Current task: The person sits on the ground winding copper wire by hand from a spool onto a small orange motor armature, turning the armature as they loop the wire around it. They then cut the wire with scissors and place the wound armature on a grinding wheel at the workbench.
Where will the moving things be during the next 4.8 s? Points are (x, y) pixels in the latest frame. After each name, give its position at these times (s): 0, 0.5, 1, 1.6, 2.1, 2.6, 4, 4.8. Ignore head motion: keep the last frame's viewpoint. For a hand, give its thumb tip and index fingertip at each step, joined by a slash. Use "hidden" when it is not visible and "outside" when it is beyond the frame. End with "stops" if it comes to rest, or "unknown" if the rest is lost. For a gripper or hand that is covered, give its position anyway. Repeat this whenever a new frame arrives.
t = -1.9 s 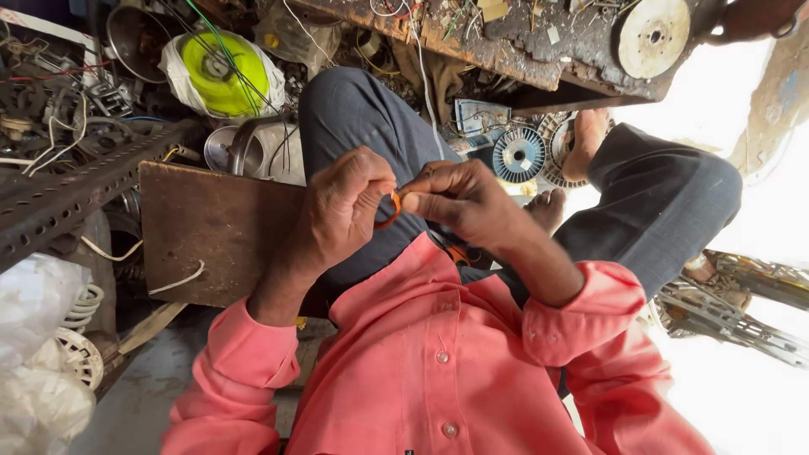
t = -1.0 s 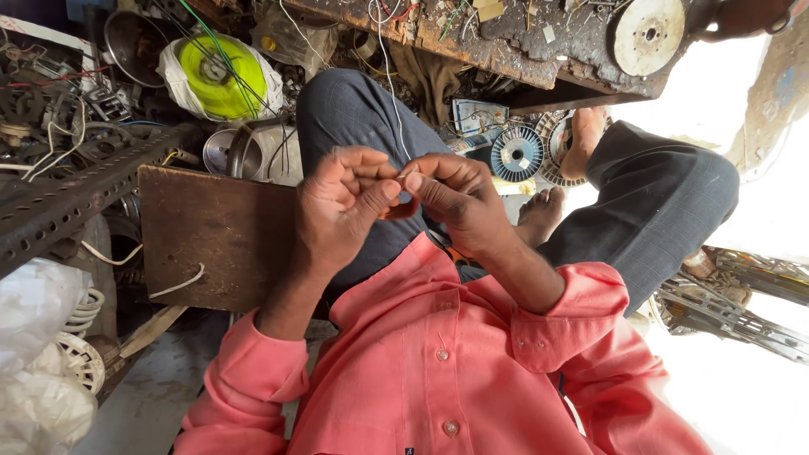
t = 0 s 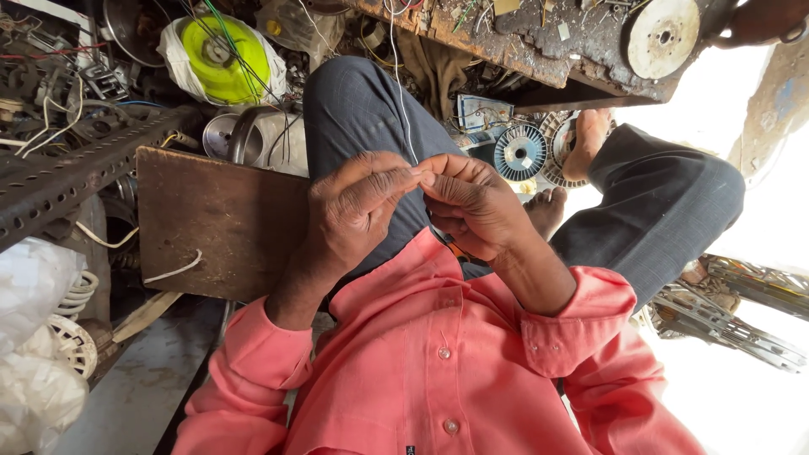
copper wire coil: (388, 184) (392, 182) (422, 179) (414, 193) hidden hidden hidden (414, 229)
white string: (403, 107) (406, 108) (417, 110) (407, 112) (406, 113) (408, 112) (413, 119) (417, 129)
left hand: (413, 180)/(414, 168) (385, 167)/(384, 168) (416, 192)/(409, 191) (410, 174)/(405, 153) (421, 168)/(404, 153) (423, 172)/(420, 166) (390, 201)/(395, 145) (416, 214)/(419, 209)
right hand: (430, 177)/(422, 177) (426, 187)/(412, 181) (451, 175)/(436, 181) (430, 179)/(421, 178) (431, 174)/(436, 167) (443, 174)/(436, 177) (405, 210)/(405, 192) (410, 169)/(418, 127)

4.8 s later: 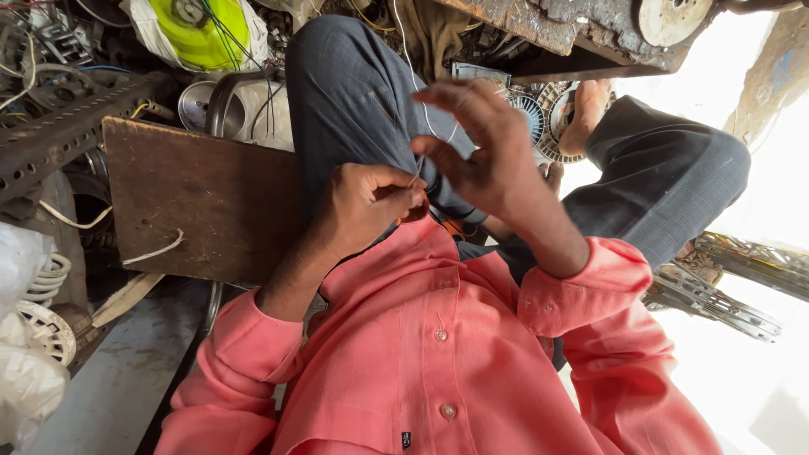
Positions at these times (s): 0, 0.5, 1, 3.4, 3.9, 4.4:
copper wire coil: (415, 209) (416, 174) (413, 165) (340, 152) (415, 138) (498, 140)
white string: (420, 101) (437, 90) (437, 80) (351, 36) (420, 32) (450, 26)
grey-handled scissors: hidden hidden hidden hidden (496, 279) (585, 302)
left hand: (417, 193)/(420, 188) (410, 178)/(407, 175) (388, 154)/(389, 155) (320, 150)/(329, 151) (390, 136)/(394, 134) (480, 131)/(477, 129)
right hand: (414, 144)/(424, 98) (519, 179)/(527, 149) (513, 180)/(522, 153) unknown

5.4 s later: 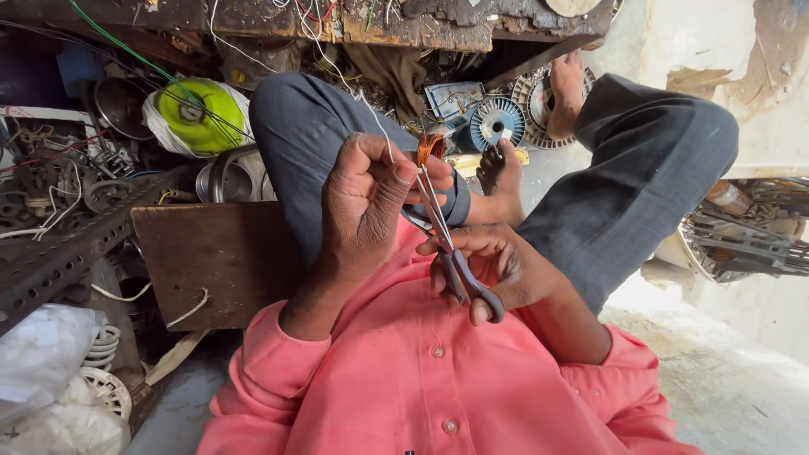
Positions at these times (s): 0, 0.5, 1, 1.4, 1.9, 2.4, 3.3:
copper wire coil: (431, 152) (443, 163) (431, 168) (421, 172) (410, 176) stops
white string: (362, 97) (388, 102) (372, 116) (368, 116) (361, 119) (372, 113) (390, 111)
grey-handled scissors: (447, 246) (448, 230) (440, 224) (439, 224) (447, 224) (442, 223) (430, 221)
left hand: (406, 166)/(402, 162) (432, 181)/(425, 173) (433, 195)/(425, 185) (429, 207)/(421, 198) (427, 219)/(428, 200) (431, 230)/(426, 204) (421, 220)/(424, 209)
right hand: (482, 324)/(425, 253) (469, 305)/(427, 225) (467, 298)/(417, 221) (475, 297)/(416, 227) (468, 265)/(421, 224) (489, 294)/(417, 223) (480, 288)/(403, 234)

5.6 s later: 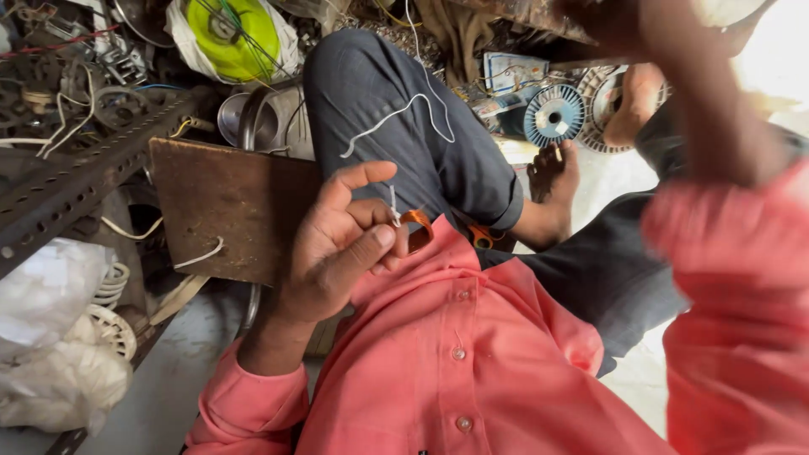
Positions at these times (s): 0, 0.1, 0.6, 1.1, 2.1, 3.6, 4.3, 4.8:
copper wire coil: (415, 230) (431, 221) (474, 221) (495, 212) (475, 211) (482, 254) (485, 260) (480, 280)
left hand: (386, 232)/(389, 169) (399, 231)/(399, 166) (453, 265)/(440, 177) (458, 248)/(436, 176) (455, 239)/(448, 179) (454, 271)/(453, 237) (466, 294)/(471, 271) (474, 317)/(470, 258)
right hand: (542, 71)/(541, 46) (504, 136)/(500, 112) (502, 230)/(485, 212) (532, 212)/(510, 199) (487, 239)/(484, 219) (481, 285)/(488, 264) (492, 283)/(499, 257) (492, 290)/(529, 263)

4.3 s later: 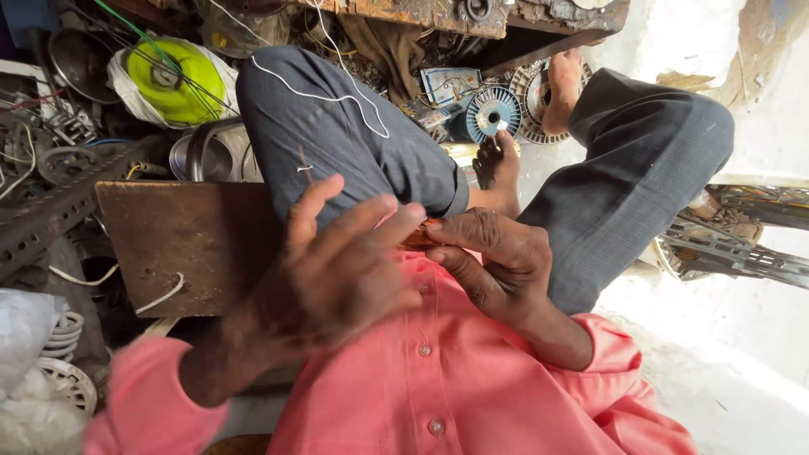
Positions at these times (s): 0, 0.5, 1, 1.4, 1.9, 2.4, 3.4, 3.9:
copper wire coil: (423, 233) (421, 251) (417, 254) (431, 269) (426, 212) (425, 207) (408, 245) hidden
left hand: (406, 265)/(404, 240) (416, 284)/(388, 219) (399, 311)/(353, 262) (406, 299)/(413, 263) (330, 244)/(304, 193) (339, 237)/(331, 213) (388, 257)/(394, 212) (363, 255)/(358, 215)
right hand: (435, 253)/(436, 227) (437, 261)/(459, 223) (447, 261)/(456, 261) (430, 273)/(438, 246) (460, 203)/(449, 196) (458, 209)/(457, 190) (427, 238)/(421, 234) (398, 235)/(395, 228)

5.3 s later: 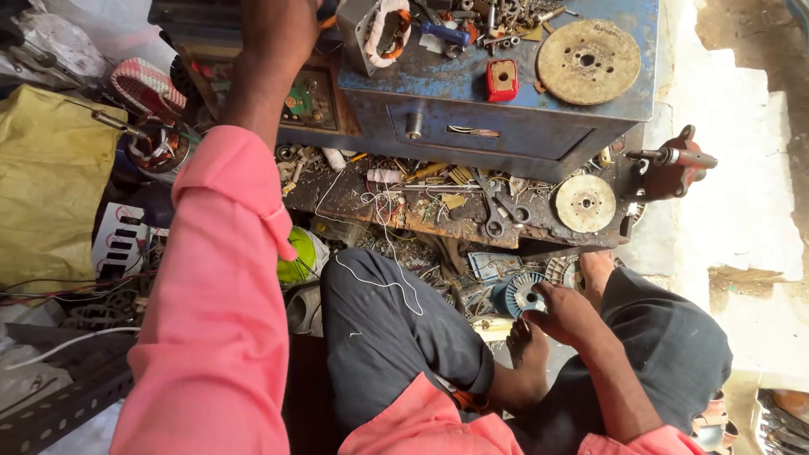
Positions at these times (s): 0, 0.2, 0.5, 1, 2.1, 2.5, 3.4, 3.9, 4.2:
small cream disc: (585, 203) (585, 203) (585, 203) (585, 203) (628, 174) (646, 168) (698, 151) (682, 157) (690, 157)
red winding former block: (502, 80) (502, 80) (502, 80) (502, 80) hidden hidden (509, 68) (641, 151) (664, 151)
right hand: (524, 315)/(535, 292) (523, 314)/(535, 294) (528, 316)/(537, 289) (568, 302)/(575, 289) (704, 163)/(687, 184) (707, 164)/(689, 190) (687, 174)/(706, 120) (675, 182)/(691, 131) (673, 180)/(685, 136)

